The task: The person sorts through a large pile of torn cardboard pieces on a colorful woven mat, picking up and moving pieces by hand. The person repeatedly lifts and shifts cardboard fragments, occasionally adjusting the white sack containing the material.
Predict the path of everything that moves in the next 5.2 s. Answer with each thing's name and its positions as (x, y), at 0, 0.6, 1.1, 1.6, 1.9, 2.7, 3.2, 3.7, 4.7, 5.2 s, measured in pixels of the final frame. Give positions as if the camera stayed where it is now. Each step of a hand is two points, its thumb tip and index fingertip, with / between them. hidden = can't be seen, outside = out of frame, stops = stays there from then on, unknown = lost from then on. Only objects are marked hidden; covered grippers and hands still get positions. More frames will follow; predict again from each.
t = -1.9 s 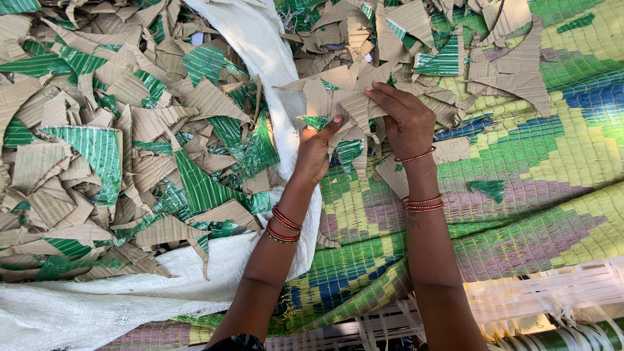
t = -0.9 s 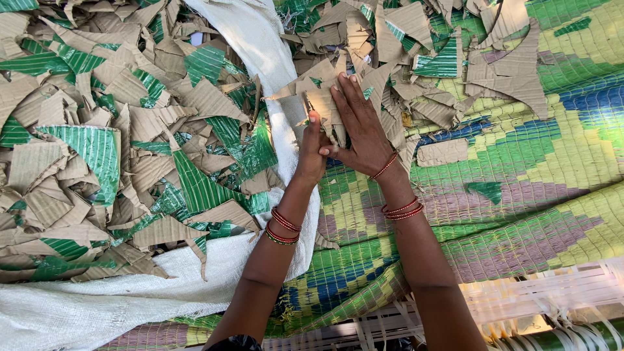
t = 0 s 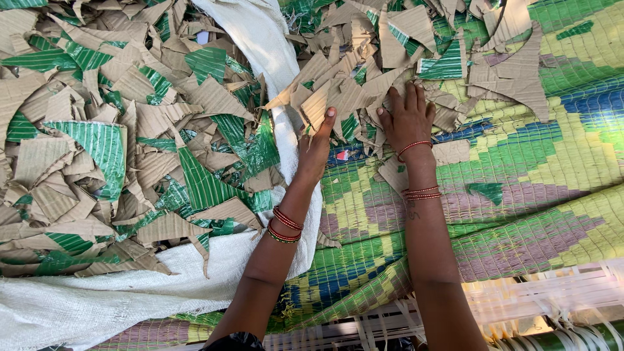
bunch of brown cardboard scraps: (317, 96) (61, 148) stops
bunch of brown and green cardboard scraps: hidden hidden hidden hidden (398, 107) (384, 109) (382, 107) (400, 120) (378, 108) (372, 106)
green striped rectangular cardboard piece: (442, 64) (442, 64) (442, 64) (442, 64) (452, 41) (472, 54) stops
left hand: (332, 111)/(328, 107) (151, 131)/(164, 90) (395, 183)/(396, 131) (377, 162)/(375, 117) (364, 145)/(364, 109) (354, 134)/(370, 118) (356, 126)/(366, 115) (402, 209)/(418, 151) (361, 135)/(369, 105) (347, 136)/(361, 101)
right hand: (380, 108)/(394, 85) (376, 109)/(389, 88) (413, 99)/(430, 75) (408, 132)/(428, 106) (413, 108)/(441, 81) (395, 108)/(404, 89) (402, 100)/(411, 95) (411, 98)/(415, 93) (454, 97)/(449, 83) (382, 125)/(403, 94)

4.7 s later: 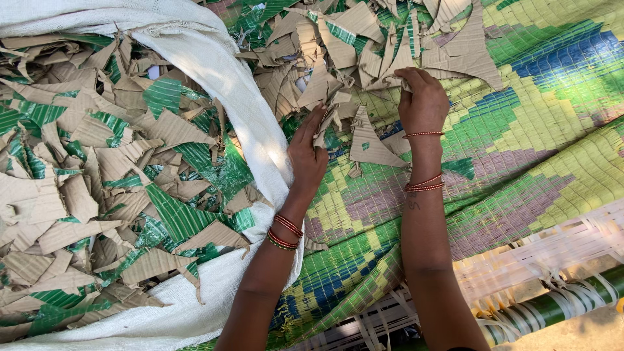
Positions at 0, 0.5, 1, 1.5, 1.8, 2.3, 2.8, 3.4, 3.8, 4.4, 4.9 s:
bunch of brown and green cardboard scraps: (333, 109) (330, 108) (323, 105) (315, 107) (309, 107) (310, 105) (313, 104) (329, 112) (329, 118) (85, 148) (59, 174)
left hand: (323, 138)/(324, 108) (311, 141)/(316, 105) (308, 132)/(303, 111) (307, 128)/(305, 120) (304, 127)/(303, 122) (308, 125)/(306, 122) (311, 127)/(306, 127) (317, 133)/(304, 99) (329, 141)/(307, 100) (162, 163)/(84, 165) (303, 138)/(284, 115)
right hand: (404, 87)/(397, 74) (344, 125)/(358, 92) (356, 159)/(354, 117) (351, 171)/(352, 138) (354, 150)/(346, 130) (377, 100)/(398, 66) (366, 107)/(362, 74) (332, 125)/(329, 118) (339, 116)/(342, 126) (340, 110)/(336, 99) (336, 110)/(333, 96)

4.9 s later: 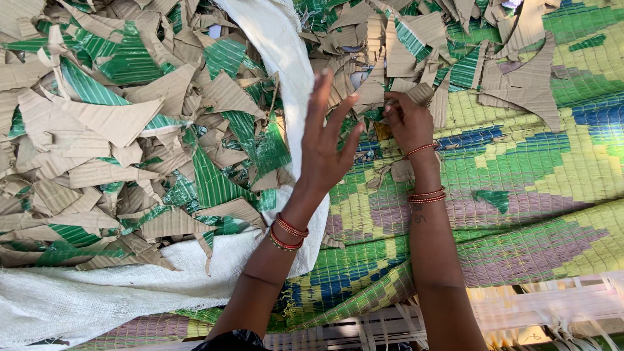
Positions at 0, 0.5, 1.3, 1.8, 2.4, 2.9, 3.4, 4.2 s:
bundle of green and brown cardboard strips: hidden hidden (359, 92) (371, 86) (347, 87) (345, 89) (345, 90) (322, 84)
left hand: (357, 125)/(348, 96) (354, 125)/(338, 86) (339, 111)/(341, 88) (351, 109)/(343, 119) (356, 124)/(355, 112) (350, 125)/(352, 116) (349, 122)/(352, 115) (340, 107)/(341, 112)
right hand: (388, 106)/(388, 91) (434, 90)/(476, 71) (378, 118)/(377, 86) (421, 90)/(438, 76) (348, 131)/(362, 87) (346, 129)/(361, 88) (346, 126)/(359, 92) (406, 115)/(413, 84)

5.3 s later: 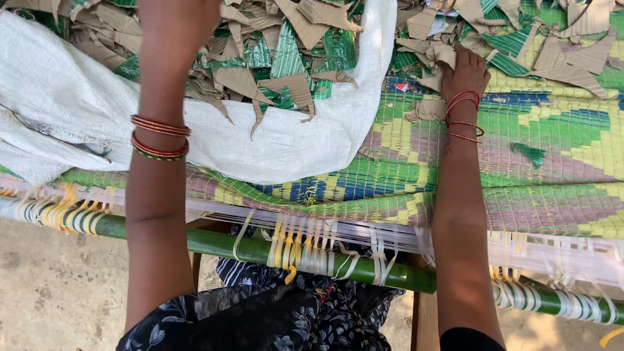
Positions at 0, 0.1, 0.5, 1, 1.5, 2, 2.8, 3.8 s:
right hand: (444, 64)/(458, 45) (446, 65)/(461, 47) (455, 69)/(469, 59) (466, 65)/(479, 60) (468, 64)/(479, 60) (468, 62)/(479, 60) (557, 28)/(577, 9) outside

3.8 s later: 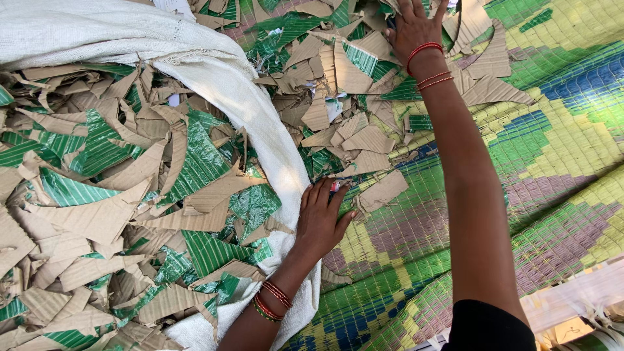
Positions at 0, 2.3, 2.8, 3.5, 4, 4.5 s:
right hand: (388, 24)/(399, 8) (460, 6)/(464, 6) unknown

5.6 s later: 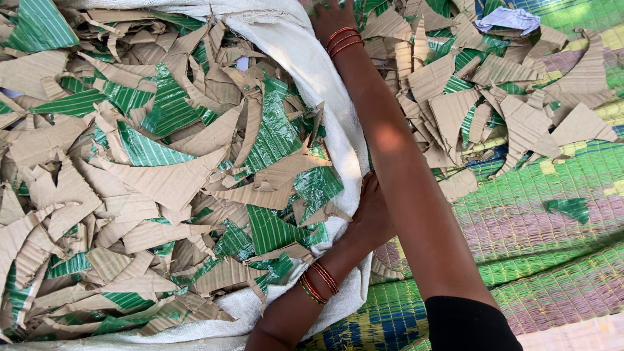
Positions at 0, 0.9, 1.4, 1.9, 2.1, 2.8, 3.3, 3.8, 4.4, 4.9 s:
handful of scraps with a green striped triangle: hidden (444, 191) (444, 191) (444, 191) (448, 185) (470, 203) (451, 187) (459, 174) (380, 154) (122, 247)
white paper scrap: (509, 20) (583, 166) (570, 174) stops
left hand: (407, 213)/(408, 185) (405, 191)/(410, 175) (416, 208)/(414, 188) (447, 234)/(426, 187) (449, 229)/(443, 196) (475, 250)/(477, 240) (463, 225)/(461, 227) (468, 228)/(436, 179) (395, 200)/(382, 181) (145, 258)/(138, 232)
right hand: (311, 19)/(308, 5) (447, 167)/(455, 144) (481, 237)/(520, 185) (478, 220)/(495, 185) (483, 211)/(490, 183) (506, 218)/(486, 185) (457, 234)/(479, 211) (478, 212)/(486, 212) (479, 207)/(489, 191) (482, 198)/(485, 188)

